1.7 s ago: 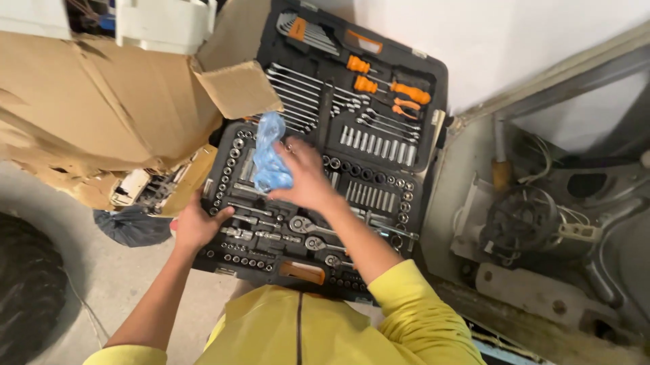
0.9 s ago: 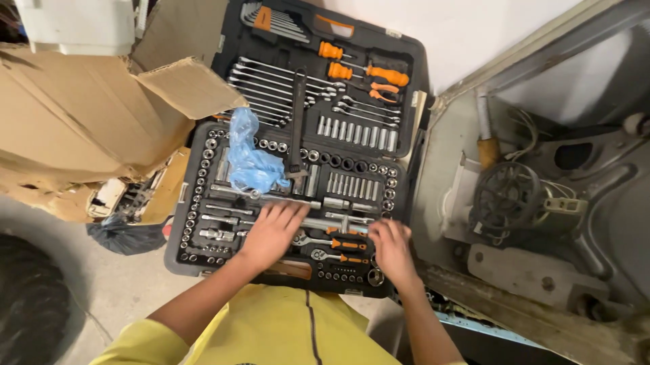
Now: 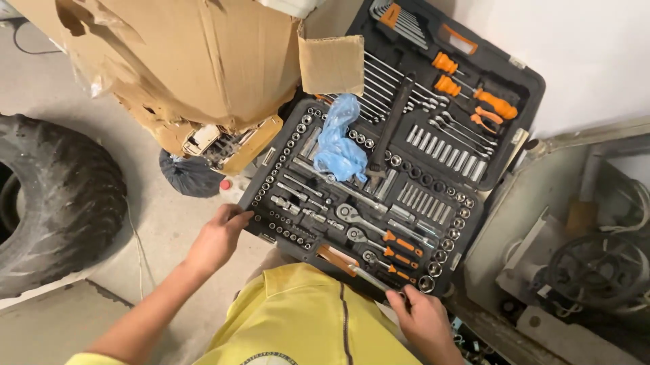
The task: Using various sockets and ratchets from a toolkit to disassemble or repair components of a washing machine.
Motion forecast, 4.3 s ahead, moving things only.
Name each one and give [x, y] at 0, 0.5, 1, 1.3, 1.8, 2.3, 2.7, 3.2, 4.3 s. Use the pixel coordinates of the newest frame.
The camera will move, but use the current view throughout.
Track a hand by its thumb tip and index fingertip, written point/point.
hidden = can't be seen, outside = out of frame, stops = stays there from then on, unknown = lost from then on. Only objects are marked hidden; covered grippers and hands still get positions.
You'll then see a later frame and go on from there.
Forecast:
chrome socket extension bar: [376, 282] [396, 278] [393, 273] [392, 260] [352, 271] [350, 245] [358, 203] stops
left hand: [242, 228]/[250, 215] [258, 235]/[255, 229] [260, 231]/[267, 220] [269, 225]/[269, 216] [321, 275]/[329, 261] [312, 240]/[325, 227] [322, 193]/[326, 180] [320, 190]/[322, 182] [339, 220]/[323, 181]
right hand: [392, 292]/[406, 302] [406, 294]/[416, 308] [407, 293]/[403, 300] [404, 290]/[388, 290] [366, 289]/[368, 292] [362, 262]/[368, 258] [372, 220]/[375, 208] [374, 220]/[374, 212] [378, 235]/[381, 219]

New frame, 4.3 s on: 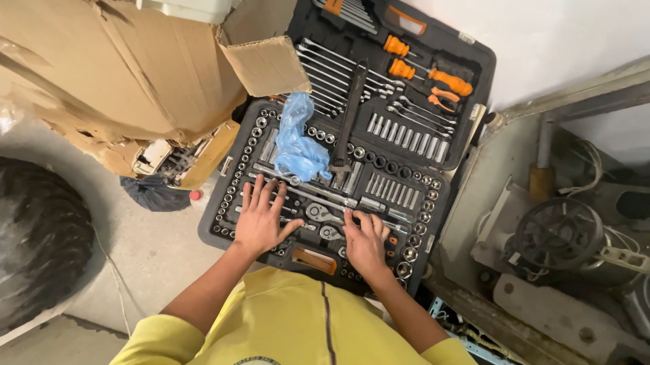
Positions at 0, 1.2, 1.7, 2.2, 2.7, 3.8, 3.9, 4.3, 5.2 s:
blue plastic bag: [298, 143] [287, 138] [298, 131] [272, 253] [270, 266] [342, 266] [346, 262] [358, 242] [367, 221]
chrome socket extension bar: [317, 200] [299, 194] stops
left hand: [302, 221]/[280, 183] [196, 231]/[192, 219] [202, 232]/[197, 219] [248, 276]/[271, 241] [274, 281]/[276, 250] [337, 272]/[332, 238] [338, 264]/[340, 244] [325, 251]/[315, 244] [334, 239]/[347, 210]
right hand: [344, 230]/[346, 213] [289, 185]/[299, 135] [293, 171]/[295, 150] [271, 285]/[266, 260] [276, 296]/[270, 239] [359, 266]/[346, 232] [364, 270]/[356, 234] [422, 241]/[419, 236] [432, 283]/[422, 243]

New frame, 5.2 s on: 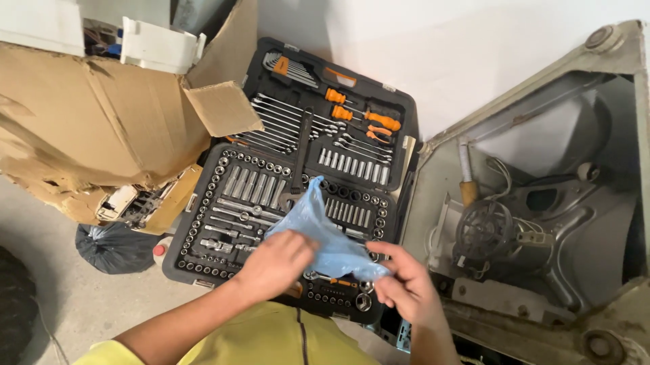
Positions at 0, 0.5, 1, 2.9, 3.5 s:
blue plastic bag: [323, 238] [325, 268] [303, 264] hidden [309, 261]
left hand: [297, 262]/[307, 233] [300, 277]/[308, 271] [295, 266]/[291, 243] [327, 221]/[334, 201] [309, 259]/[313, 217]
right hand: [381, 283]/[370, 250] [353, 314]/[347, 313] [329, 292]/[334, 248] [323, 225]/[330, 214] [316, 236]/[314, 223]

